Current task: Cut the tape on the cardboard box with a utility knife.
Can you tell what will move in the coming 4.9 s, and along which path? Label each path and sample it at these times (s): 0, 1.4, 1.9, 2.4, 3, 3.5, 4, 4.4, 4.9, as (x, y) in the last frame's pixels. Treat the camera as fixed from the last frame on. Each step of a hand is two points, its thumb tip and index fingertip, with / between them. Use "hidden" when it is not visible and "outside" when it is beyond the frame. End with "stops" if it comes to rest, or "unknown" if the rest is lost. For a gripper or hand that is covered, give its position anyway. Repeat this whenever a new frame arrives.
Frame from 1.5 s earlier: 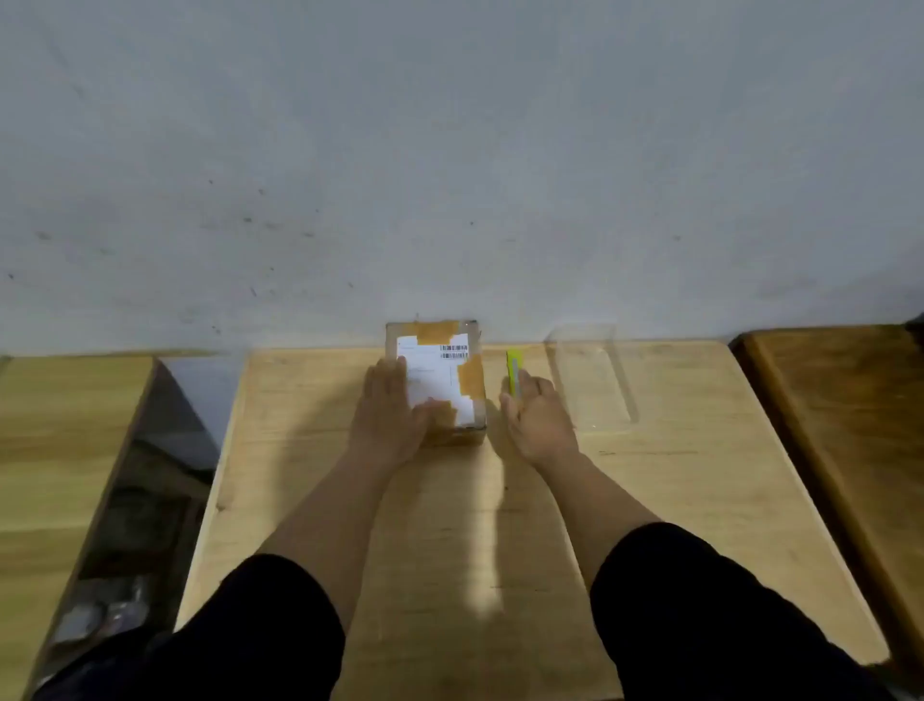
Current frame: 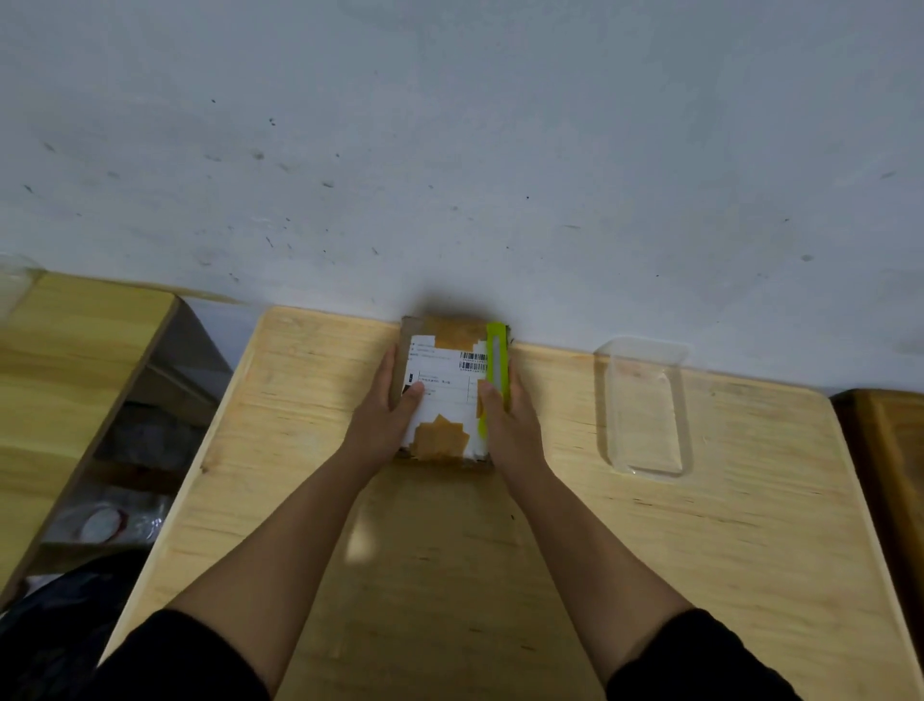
small cardboard box: (452, 390) (408, 585) (413, 581) (413, 582) (413, 582) (412, 585) (411, 583) (409, 577) (405, 574)
yellow-green utility knife: (497, 369) (466, 495) (441, 458) (439, 451) (448, 455) (455, 460) (484, 461) (515, 444) (509, 630)
left hand: (419, 378)/(391, 341) (380, 549)/(351, 482) (381, 551)/(350, 485) (381, 551)/(350, 485) (381, 551)/(349, 486) (385, 554)/(353, 487) (383, 551)/(350, 487) (380, 551)/(347, 484) (394, 578)/(355, 494)
right hand: (477, 378)/(487, 353) (469, 505)/(469, 481) (452, 462)/(443, 444) (448, 454)/(436, 434) (459, 454)/(437, 439) (467, 461)/(439, 448) (497, 461)/(467, 445) (530, 448)/(508, 422) (520, 658)/(522, 592)

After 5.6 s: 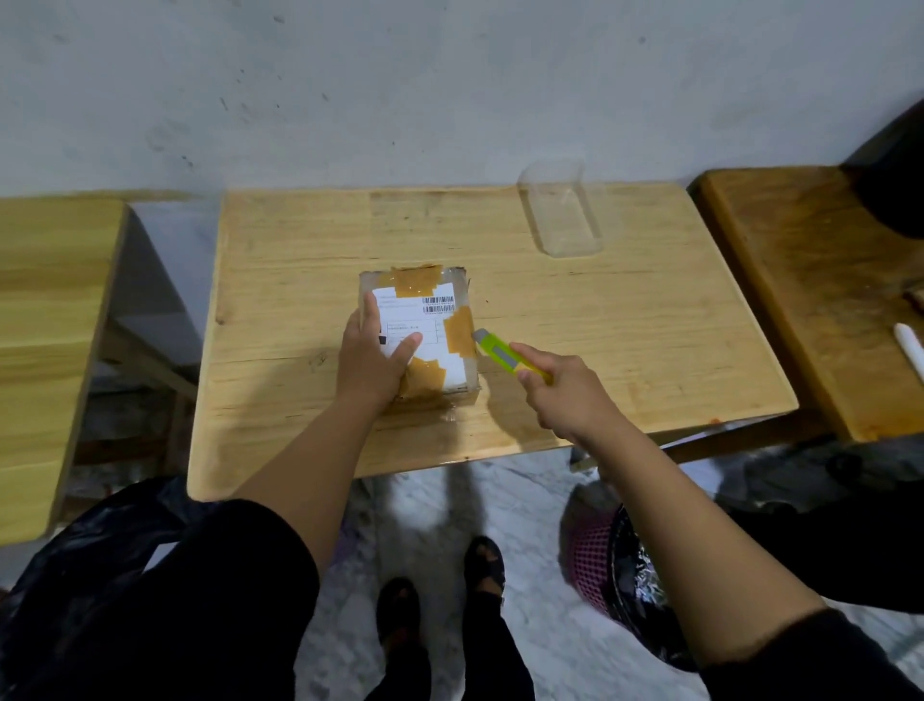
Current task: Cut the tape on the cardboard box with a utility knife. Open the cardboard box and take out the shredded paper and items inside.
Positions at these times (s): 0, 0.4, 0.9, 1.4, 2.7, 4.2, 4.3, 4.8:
yellow-green utility knife: (508, 357) (532, 388) (453, 380) (449, 382) (482, 362) (509, 222) stops
left hand: (415, 331)/(366, 288) (411, 328)/(368, 288) (396, 332)/(371, 292) (397, 331)/(372, 290) (394, 332)/(369, 289) (398, 329)/(372, 291) (408, 337)/(372, 302) (417, 369)/(371, 306)
right hand: (521, 367)/(511, 338) (549, 398)/(533, 370) (482, 377)/(444, 361) (471, 373)/(433, 364) (488, 385)/(492, 339) (502, 240)/(516, 221) (500, 241)/(520, 218) (469, 270)/(466, 258)

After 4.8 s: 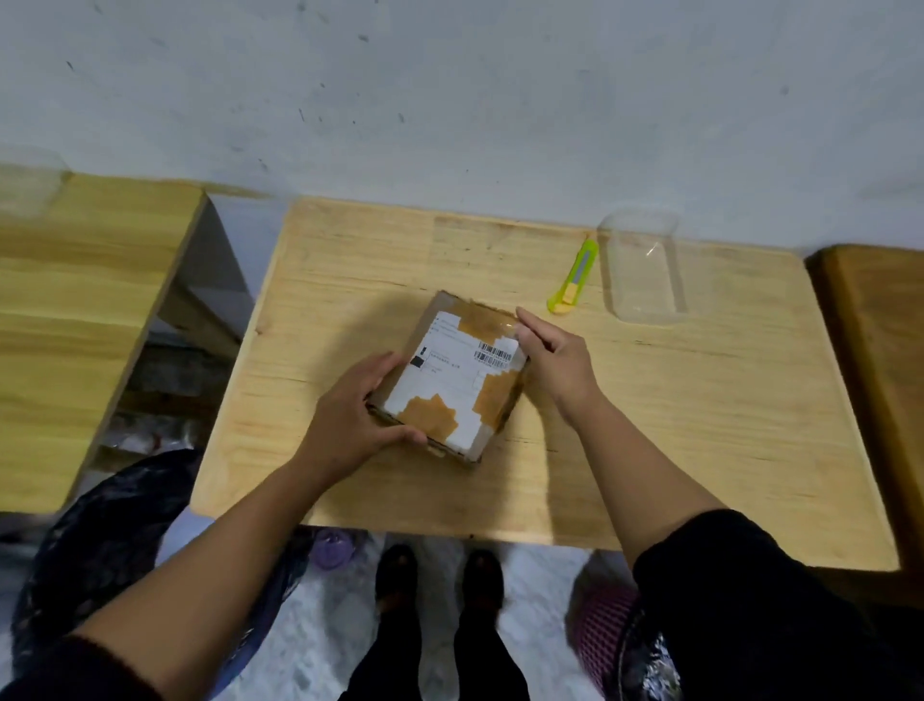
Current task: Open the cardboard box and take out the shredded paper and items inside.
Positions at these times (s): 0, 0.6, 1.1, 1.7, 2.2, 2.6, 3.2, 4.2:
small cardboard box: (453, 376) (480, 345) (477, 344) (481, 346) (488, 322) stops
left hand: (430, 438)/(402, 351) (460, 394)/(408, 300) (460, 397)/(405, 298) (459, 393)/(409, 300) (462, 388)/(401, 294) (467, 386)/(401, 297) (477, 372)/(482, 284) (467, 364)/(466, 300)
right hand: (516, 329)/(517, 312) (523, 397)/(554, 363) (527, 380)/(528, 372) (557, 300)/(551, 302) (554, 252)/(556, 218) (550, 283)/(552, 253) (496, 371)/(484, 288) (502, 361)/(488, 297)

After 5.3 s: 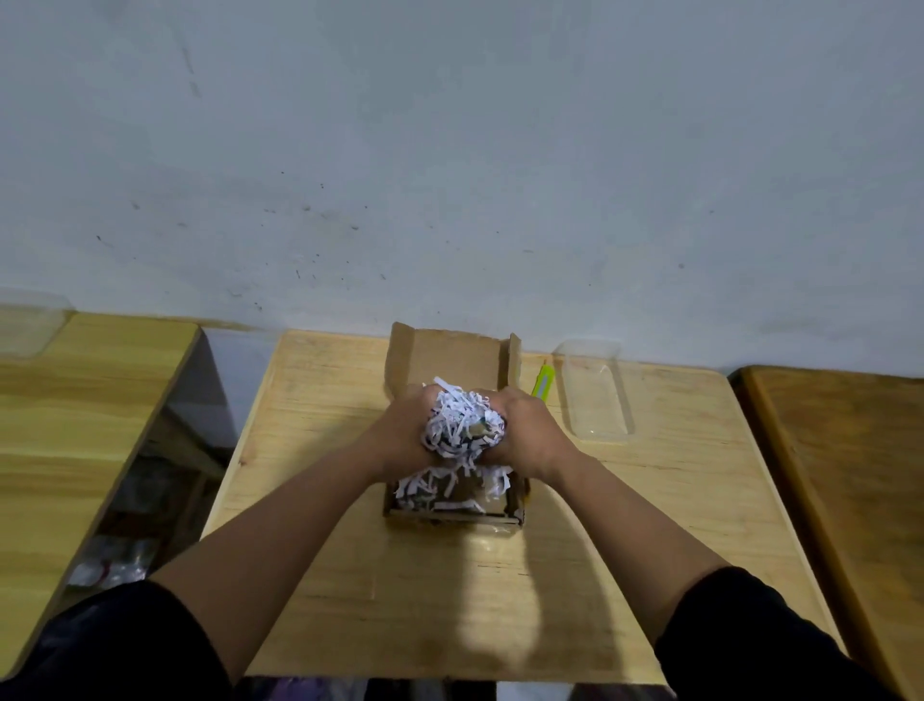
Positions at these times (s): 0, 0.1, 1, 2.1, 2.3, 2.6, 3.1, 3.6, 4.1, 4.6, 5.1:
bunch of white shredded paper: (462, 426) (464, 420) (661, 500) (649, 534) (653, 533) (645, 538) (641, 537) (640, 548) (649, 548) stops
left hand: (462, 464)/(454, 400) (461, 460)/(450, 384) (672, 541)/(666, 484) (639, 534)/(633, 515) (614, 518)/(616, 494) (611, 517)/(608, 491) (599, 511)/(582, 483) (611, 506)/(612, 485) (627, 498)/(620, 485) (633, 495)/(624, 474) (647, 487)/(631, 469)
right hand: (476, 457)/(463, 404) (478, 452)/(469, 392) (684, 537)/(665, 480) (675, 524)/(675, 516) (689, 518)/(684, 505) (689, 516)/(669, 487) (700, 506)/(690, 479) (659, 491)/(648, 489) (678, 483)/(665, 476) (678, 501)/(647, 465) (686, 489)/(680, 472)

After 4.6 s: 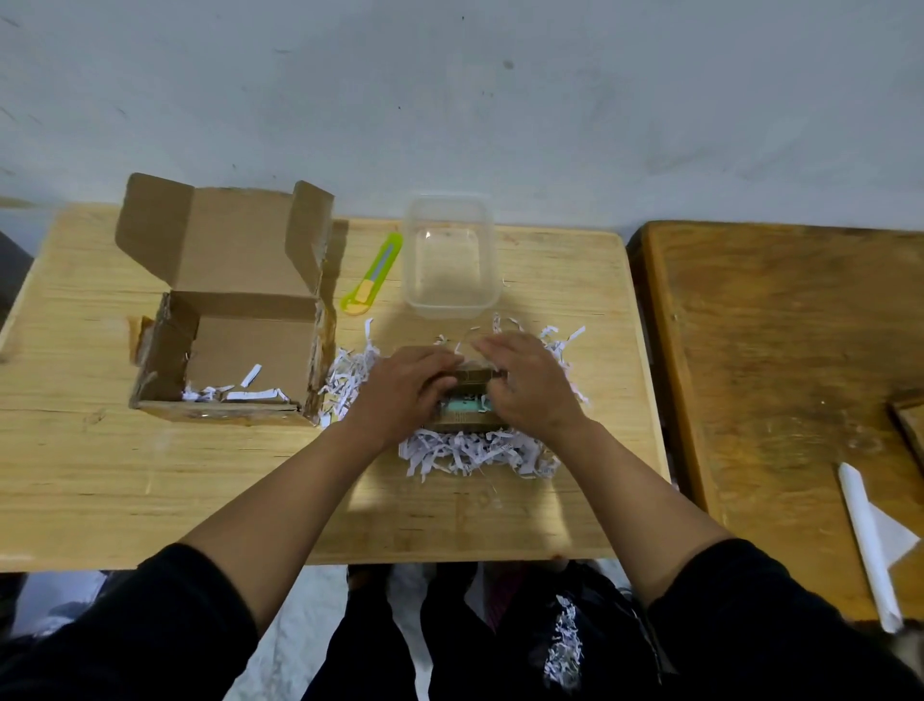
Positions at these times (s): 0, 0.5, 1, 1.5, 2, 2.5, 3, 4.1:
mint-green item in brown packaging: (469, 376) (477, 374) (453, 377) (450, 373) (452, 384) (453, 382) (449, 384) (446, 386)
left hand: (452, 376)/(454, 353) (470, 366)/(465, 348) (436, 437)/(416, 371) (411, 382)/(412, 362) (415, 401)/(415, 380) (413, 401)/(409, 376) (412, 405)/(411, 375) (415, 412)/(408, 379)
right hand: (497, 379)/(477, 342) (521, 366)/(518, 348) (523, 405)/(529, 380) (488, 367)/(484, 345) (494, 368)/(493, 356) (501, 387)/(497, 365) (489, 375)/(496, 356) (481, 398)/(486, 365)

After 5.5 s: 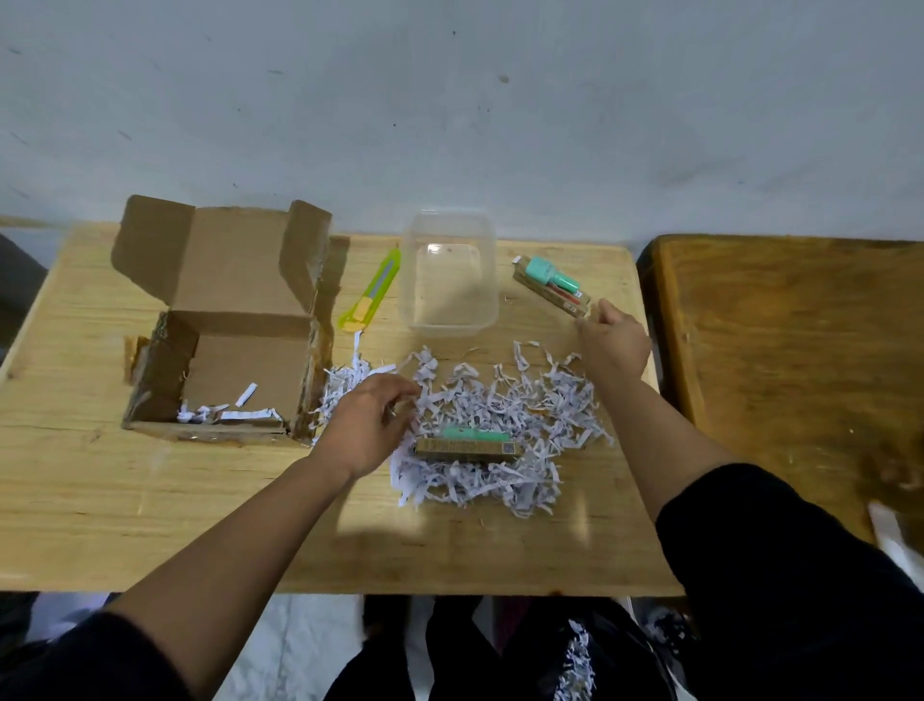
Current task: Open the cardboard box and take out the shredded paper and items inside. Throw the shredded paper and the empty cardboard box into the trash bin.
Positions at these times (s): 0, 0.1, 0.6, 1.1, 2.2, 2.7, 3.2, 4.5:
mint-green item in brown packaging: (468, 442) (468, 442) (467, 446) (462, 447) (475, 444) (482, 452) (535, 347) (558, 305)
left hand: (412, 409)/(418, 388) (411, 407)/(418, 392) (435, 472)/(435, 429) (435, 470)/(432, 429) (446, 494)/(430, 432) (441, 486)/(433, 435) (441, 483)/(433, 439) (416, 415)/(396, 376)
right hand: (585, 317)/(588, 313) (570, 325)/(574, 310) (500, 466)/(506, 431) (493, 445)/(505, 431) (501, 462)/(505, 431) (512, 471)/(516, 429) (554, 375)/(578, 339) (503, 332)/(508, 297)

